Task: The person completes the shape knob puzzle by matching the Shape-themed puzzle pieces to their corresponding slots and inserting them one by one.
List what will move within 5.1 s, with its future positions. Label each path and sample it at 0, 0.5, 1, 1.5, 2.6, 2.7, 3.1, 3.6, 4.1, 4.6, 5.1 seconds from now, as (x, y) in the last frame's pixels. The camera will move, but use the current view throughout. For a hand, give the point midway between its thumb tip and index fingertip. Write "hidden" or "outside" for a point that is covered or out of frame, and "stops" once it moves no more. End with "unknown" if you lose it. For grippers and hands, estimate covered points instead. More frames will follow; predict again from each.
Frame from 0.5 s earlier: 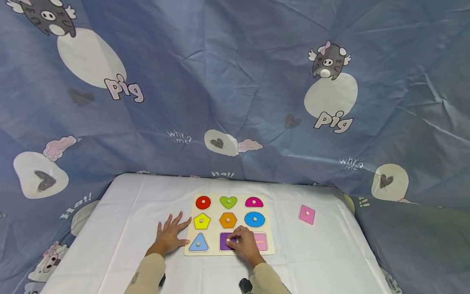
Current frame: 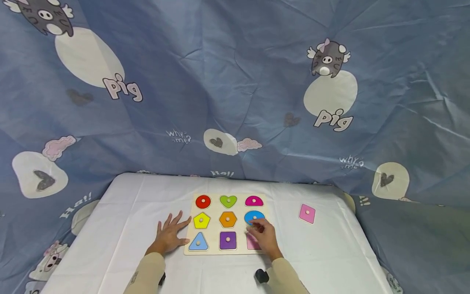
pink rectangle puzzle piece: (307, 214) (307, 214) (307, 213) (307, 213) (305, 217) (304, 217) (299, 221) (288, 227) (277, 232) (268, 237) (261, 240)
right hand: (243, 225) (299, 208) (303, 214) (302, 214) (302, 215) (302, 216) (297, 219) (283, 225) (271, 229) (263, 234) (258, 238)

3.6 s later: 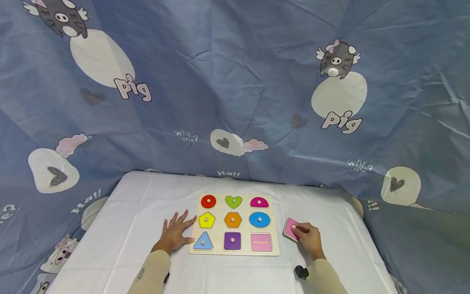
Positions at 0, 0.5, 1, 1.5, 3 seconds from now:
pink rectangle puzzle piece: (293, 229) (282, 234) (272, 238) (266, 242) (261, 241)
right hand: (289, 227) (276, 231) (268, 236) (262, 239) (257, 241)

